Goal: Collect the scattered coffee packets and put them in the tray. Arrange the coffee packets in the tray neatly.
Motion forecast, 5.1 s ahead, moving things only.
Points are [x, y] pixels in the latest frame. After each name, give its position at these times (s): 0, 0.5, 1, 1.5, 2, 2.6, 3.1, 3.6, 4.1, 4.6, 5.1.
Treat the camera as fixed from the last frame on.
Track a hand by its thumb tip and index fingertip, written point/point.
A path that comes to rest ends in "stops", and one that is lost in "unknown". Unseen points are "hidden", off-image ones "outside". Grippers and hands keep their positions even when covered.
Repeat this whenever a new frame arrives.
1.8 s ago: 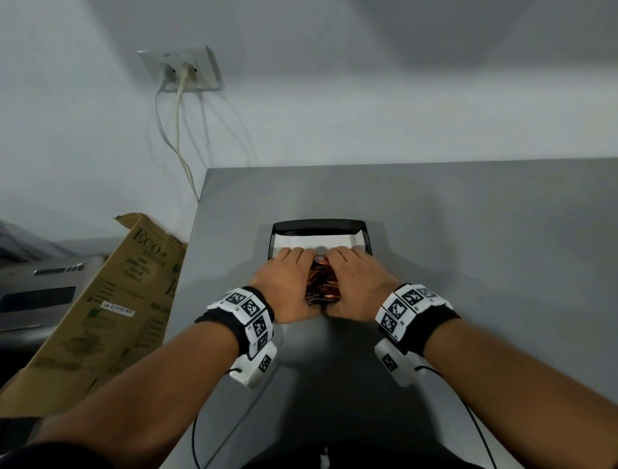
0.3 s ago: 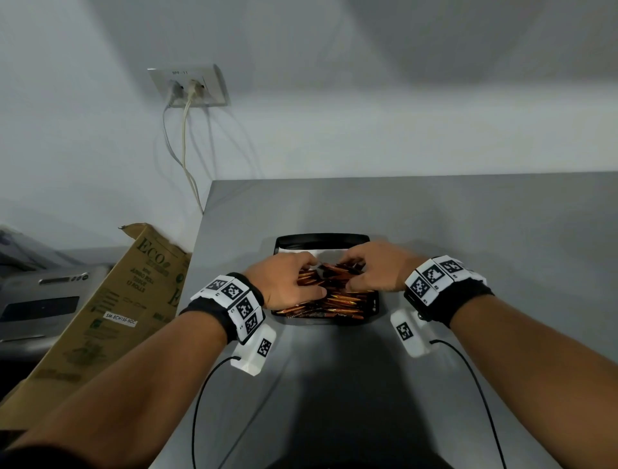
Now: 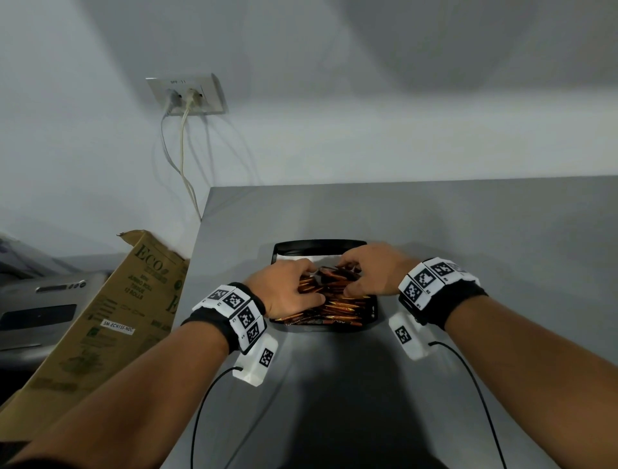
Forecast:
bunch of orange coffee packets: [334, 276] [331, 273] [352, 243] [340, 256] [334, 300] [333, 282] [324, 258] [322, 264] [335, 263] [330, 260] [326, 270]
left hand: [325, 296]/[318, 271] [325, 296]/[321, 283] [326, 274]/[311, 245] [351, 250]/[369, 245] [344, 279]/[355, 265] [345, 261]/[334, 242] [342, 274]/[335, 244] [328, 264]/[315, 238] [331, 280]/[318, 254] [307, 272]/[314, 253] [312, 249]/[327, 251]
right hand: [343, 291]/[339, 269] [336, 277]/[339, 273] [355, 245]/[357, 245] [335, 260]/[337, 250] [335, 331]/[315, 258] [352, 287]/[354, 266] [340, 259]/[343, 250] [344, 272]/[334, 264] [377, 236]/[364, 227] [365, 245]/[351, 237] [347, 260]/[332, 254]

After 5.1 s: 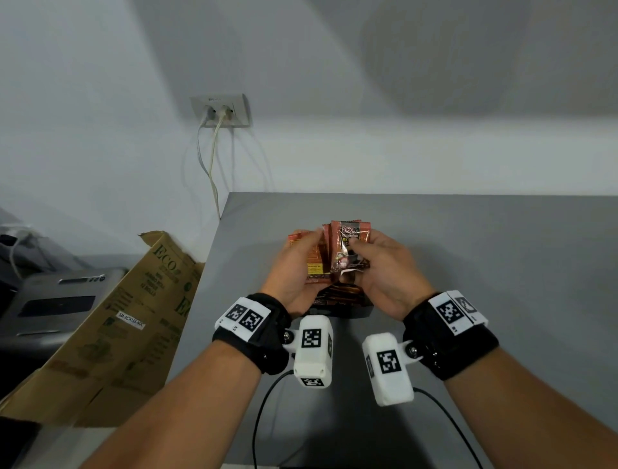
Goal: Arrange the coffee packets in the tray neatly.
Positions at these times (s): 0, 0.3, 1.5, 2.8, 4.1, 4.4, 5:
bunch of orange coffee packets: [332, 250] [333, 248] [335, 249] [336, 251] [344, 247] [345, 240] [326, 245]
left hand: [321, 231]/[333, 236] [307, 231]/[329, 238] [320, 235]/[333, 239] [326, 244]/[319, 222] [313, 255]/[306, 239] [310, 247]/[303, 245] [335, 239]/[352, 239]
right hand: [350, 241]/[337, 237] [351, 237]/[338, 234] [348, 241]/[337, 234] [352, 247]/[343, 238] [368, 237]/[355, 225] [365, 232]/[354, 223] [327, 247]/[329, 234]

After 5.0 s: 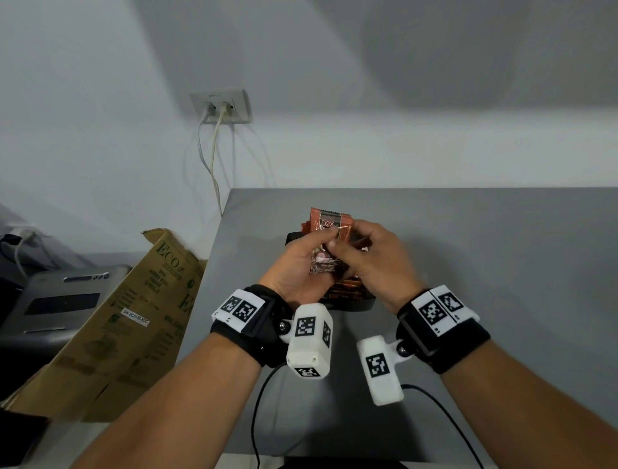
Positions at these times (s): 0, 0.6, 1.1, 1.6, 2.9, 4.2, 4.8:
bunch of orange coffee packets: [327, 238] [321, 245] [314, 246] [294, 230] [279, 230] [292, 233] [293, 235]
left hand: [336, 232]/[353, 232] [334, 250]/[346, 237] [326, 249]/[335, 237] [323, 230]/[308, 215] [291, 231]/[290, 224] [299, 243]/[302, 230] [300, 246]/[303, 232]
right hand: [329, 239]/[330, 227] [315, 281]/[304, 217] [309, 275]/[301, 221] [351, 210]/[346, 209] [363, 226]/[356, 232] [369, 230]/[359, 235] [370, 229]/[360, 236]

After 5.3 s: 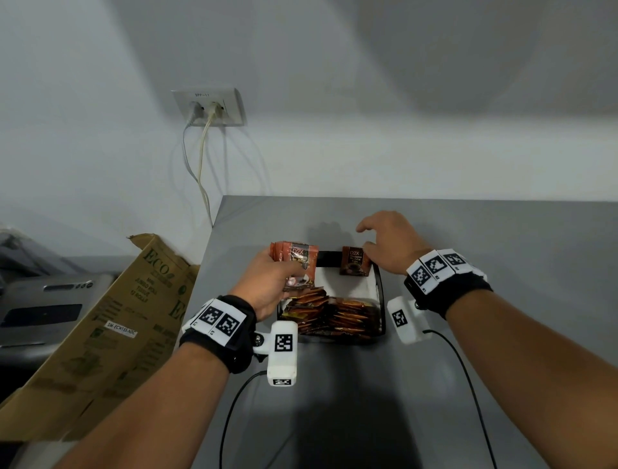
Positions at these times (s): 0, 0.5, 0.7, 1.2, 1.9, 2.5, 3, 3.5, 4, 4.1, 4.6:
bunch of orange coffee packets: [295, 262] [268, 246] [265, 250] [268, 253] [269, 254] [271, 256] [280, 264] [243, 249] [245, 254] [245, 255] [250, 256]
orange-brown coffee packet: hidden [326, 245] [323, 255] [324, 260] stops
left hand: [305, 275]/[306, 257] [289, 248]/[278, 239] [281, 254]/[275, 243] [284, 260]/[279, 246] [283, 263]/[280, 248] [286, 267]/[282, 250] [282, 267]/[286, 248] [262, 251]/[256, 241] [262, 261]/[260, 249] stops
right hand: [367, 243]/[357, 231] [344, 230]/[333, 235] [343, 244]/[330, 248] [341, 250]/[330, 253] [337, 246]/[330, 253] [341, 244]/[332, 251] [329, 233]/[322, 230] [305, 235]/[298, 241] [313, 246]/[304, 252] stops

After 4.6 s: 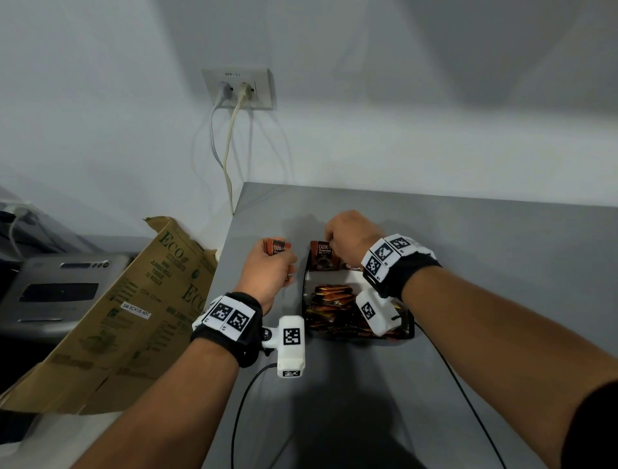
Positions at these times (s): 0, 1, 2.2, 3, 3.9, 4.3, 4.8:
bunch of orange coffee packets: [276, 249] [303, 247] [337, 245] [293, 250] hidden hidden hidden
left hand: [292, 257]/[291, 243] [323, 253]/[319, 240] [363, 263]/[351, 242] [310, 258]/[311, 250] [295, 263]/[292, 246] [291, 266]/[290, 254] [299, 277]/[296, 261]
right hand: [340, 241]/[332, 245] [405, 256]/[393, 259] [362, 240]/[352, 233] [369, 247]/[353, 251] [345, 239]/[333, 245] [334, 247]/[322, 251] [335, 256]/[330, 257]

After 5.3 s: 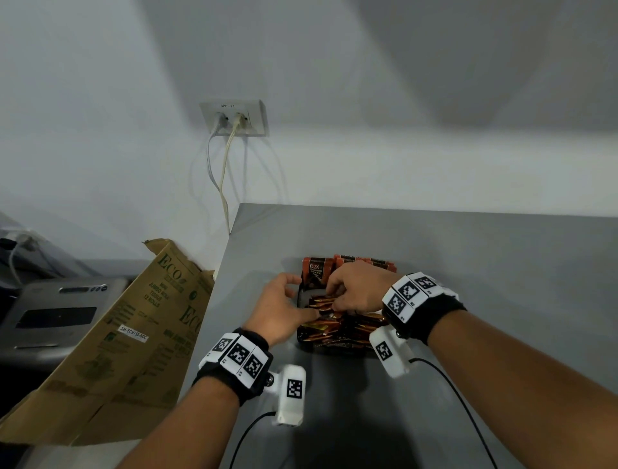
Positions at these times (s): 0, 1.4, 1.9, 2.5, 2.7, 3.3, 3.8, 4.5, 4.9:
bunch of orange and yellow coffee packets: [323, 303] [326, 293] [326, 286] [346, 271] [362, 277] [362, 281] [358, 272] [349, 283] [356, 276]
left hand: [318, 309]/[303, 278] [317, 297]/[307, 272] [319, 305]/[303, 272] [359, 271]/[372, 265] [373, 279]/[377, 263] [378, 285]/[372, 251] [375, 278]/[367, 245] [350, 260]/[349, 266] [356, 280]/[339, 246]
right hand: [331, 303]/[327, 292] [328, 300]/[318, 291] [335, 281]/[329, 282] [356, 270]/[354, 262] [359, 307]/[364, 229] [367, 285]/[373, 230] [381, 293]/[384, 286] [381, 281]/[371, 271] [377, 283]/[367, 269]

